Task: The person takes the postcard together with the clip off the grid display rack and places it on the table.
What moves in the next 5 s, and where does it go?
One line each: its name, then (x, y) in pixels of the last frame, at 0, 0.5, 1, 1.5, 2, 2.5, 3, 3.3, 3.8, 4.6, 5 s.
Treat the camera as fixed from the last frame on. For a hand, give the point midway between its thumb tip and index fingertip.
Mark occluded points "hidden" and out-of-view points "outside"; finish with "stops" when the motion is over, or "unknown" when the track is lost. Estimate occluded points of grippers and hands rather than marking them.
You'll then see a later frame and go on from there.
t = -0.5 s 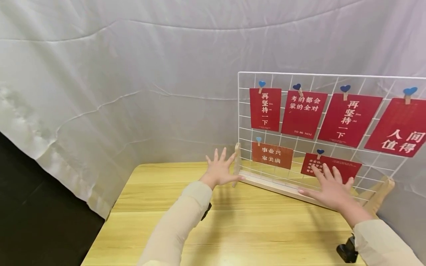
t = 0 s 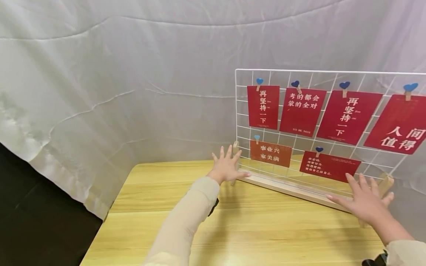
right hand: (340, 183) (362, 184) (371, 181) (369, 177) (374, 178) (375, 180) (374, 179) (374, 178) stops

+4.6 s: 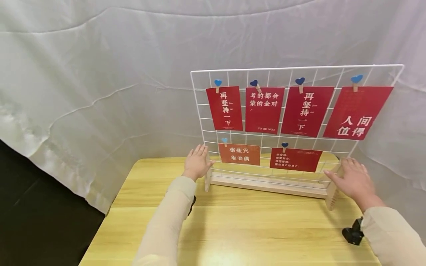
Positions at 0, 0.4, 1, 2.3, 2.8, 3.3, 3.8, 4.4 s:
left hand: (212, 153) (212, 153) (212, 153) (211, 152) (209, 149) (210, 140) (211, 129) (213, 115)

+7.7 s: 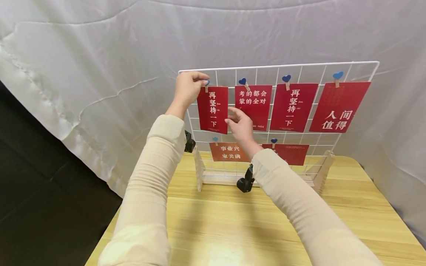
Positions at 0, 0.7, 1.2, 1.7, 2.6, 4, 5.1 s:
red postcard with vertical text 再坚持一下: (213, 109) (213, 111) (213, 113) (216, 117) (230, 132) (270, 171) (302, 202)
light blue heart clip: (206, 85) (206, 85) (206, 86) (208, 82) (210, 106) (205, 164) (199, 192)
left hand: (209, 78) (207, 79) (206, 79) (209, 77) (210, 101) (207, 162) (199, 189)
right hand: (228, 113) (228, 113) (229, 114) (231, 117) (246, 134) (286, 172) (319, 204)

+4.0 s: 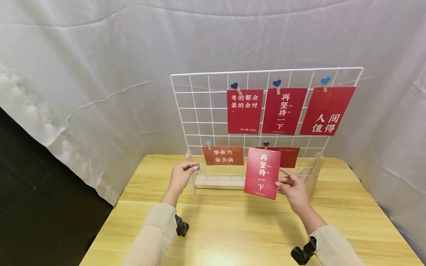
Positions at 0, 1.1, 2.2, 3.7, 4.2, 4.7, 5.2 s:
red postcard with vertical text 再坚持一下: (262, 174) (294, 204) (308, 220) (310, 224) stops
light blue heart clip: (198, 168) (191, 196) (190, 211) stops
left hand: (199, 165) (192, 194) (191, 207) (189, 204) (186, 193) (193, 179) (201, 165)
right hand: (278, 174) (311, 205) (324, 224) (332, 227) (326, 216) (315, 200) (302, 185)

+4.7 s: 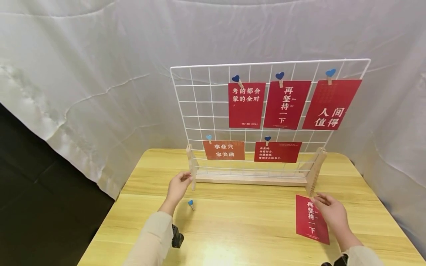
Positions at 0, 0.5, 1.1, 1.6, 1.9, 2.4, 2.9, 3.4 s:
left hand: (193, 174) (202, 161) (209, 143) (217, 129) (220, 119) (226, 100) (233, 86) (238, 80)
right hand: (316, 195) (303, 180) (290, 164) (282, 151) (280, 145) (274, 134) (269, 121) (267, 114)

